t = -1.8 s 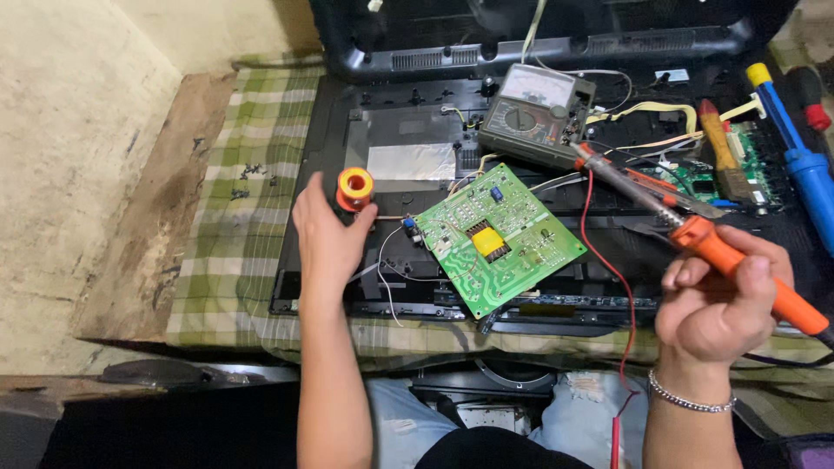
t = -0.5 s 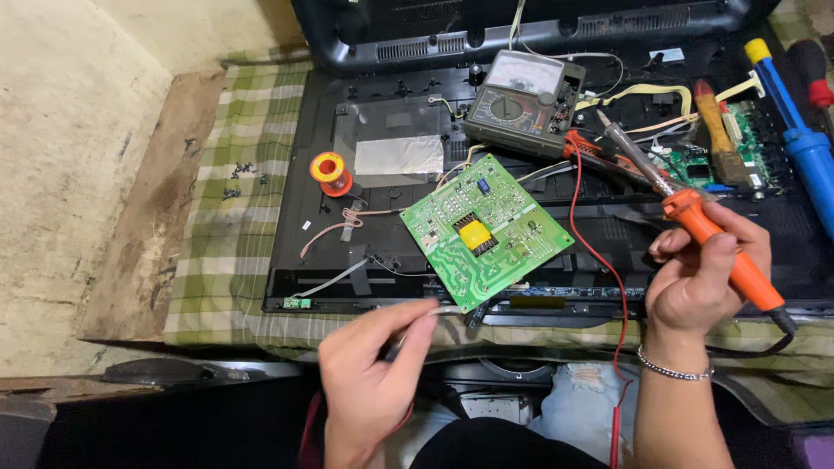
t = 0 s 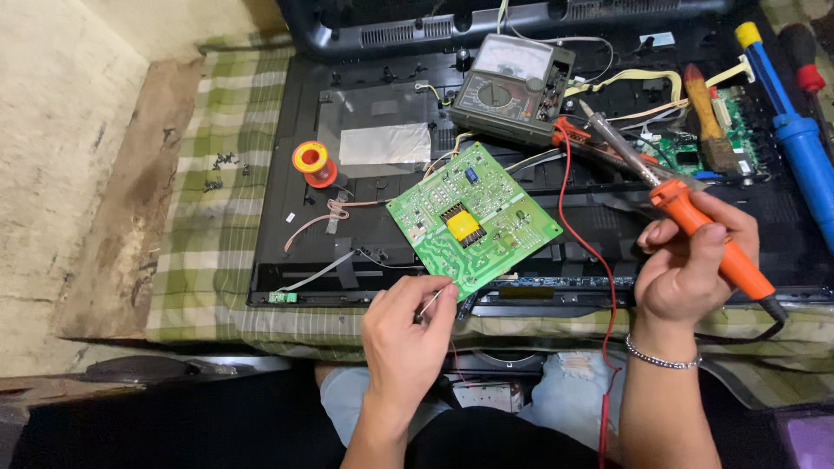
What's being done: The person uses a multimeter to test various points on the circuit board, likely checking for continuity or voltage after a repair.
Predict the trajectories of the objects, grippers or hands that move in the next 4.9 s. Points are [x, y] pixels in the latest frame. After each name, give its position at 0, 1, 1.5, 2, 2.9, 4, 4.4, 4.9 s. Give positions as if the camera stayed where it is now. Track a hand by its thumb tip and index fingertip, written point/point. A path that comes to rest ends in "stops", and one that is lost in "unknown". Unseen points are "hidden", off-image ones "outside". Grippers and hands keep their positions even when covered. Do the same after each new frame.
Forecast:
orange soldering iron: [678, 203] [674, 206] [671, 211] [667, 217] [558, 294] stops
small blue module with wires: [421, 314] [395, 317] [375, 285] [386, 295] stops
left hand: [449, 289]/[452, 291] [407, 294]/[407, 288] [392, 261]/[390, 258] [404, 270]/[402, 269] stops
right hand: [718, 229]/[702, 204] [715, 231]/[700, 207] [710, 232]/[697, 209] [711, 240]/[700, 212] [583, 306]/[574, 279] [569, 308]/[566, 280] stops

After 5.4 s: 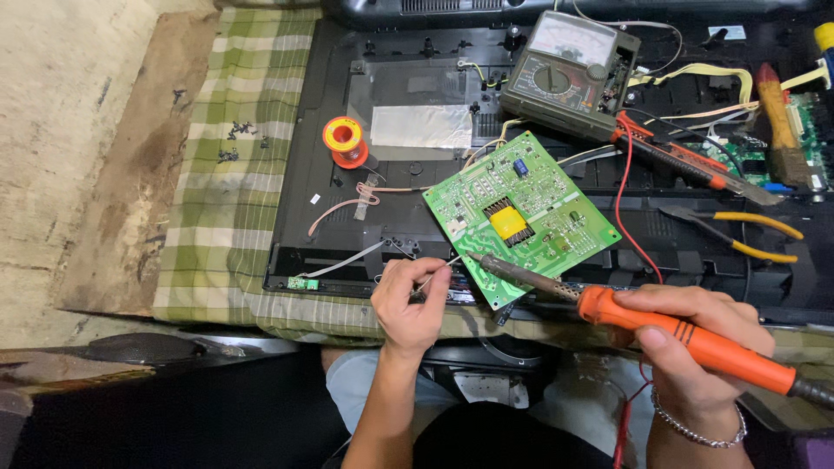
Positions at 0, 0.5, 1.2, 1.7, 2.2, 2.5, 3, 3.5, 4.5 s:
orange soldering iron: [619, 310] [616, 311] [618, 312] [616, 312] [618, 313] [656, 305] [715, 312] [733, 314] [744, 316]
left hand: [446, 267]/[444, 268] [447, 268]/[444, 268] [446, 269]/[443, 268] [448, 268]/[445, 267] [449, 268]/[446, 268] [449, 268]/[446, 268] [450, 268]/[448, 270] [448, 270]/[448, 271] [441, 291]/[433, 277]
right hand: [642, 329]/[635, 295] [638, 331]/[628, 299] [642, 331]/[631, 297] [638, 332]/[628, 301] [645, 331]/[634, 300] [698, 332]/[684, 291] [778, 346]/[749, 315] [798, 353]/[770, 316] [819, 362]/[780, 320]

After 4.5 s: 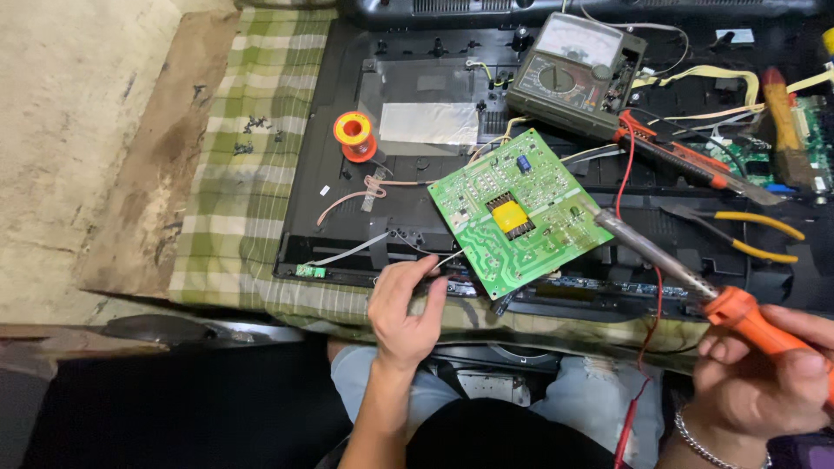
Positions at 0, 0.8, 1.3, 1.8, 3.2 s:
orange soldering iron: [738, 311] outside outside hidden hidden
green circuit board with yellow transformer: [520, 214] [520, 214] [520, 214] [520, 214] [464, 125]
small blue module with wires: [429, 272] [433, 291] [421, 218] [421, 218] [368, 189]
left hand: [442, 279]/[434, 264] [438, 298]/[417, 277] [391, 235]/[411, 216] [475, 291]/[461, 244] [385, 184]/[374, 174]
right hand: [808, 356]/[774, 317] outside outside [756, 208]/[755, 175] [475, 34]/[472, 57]

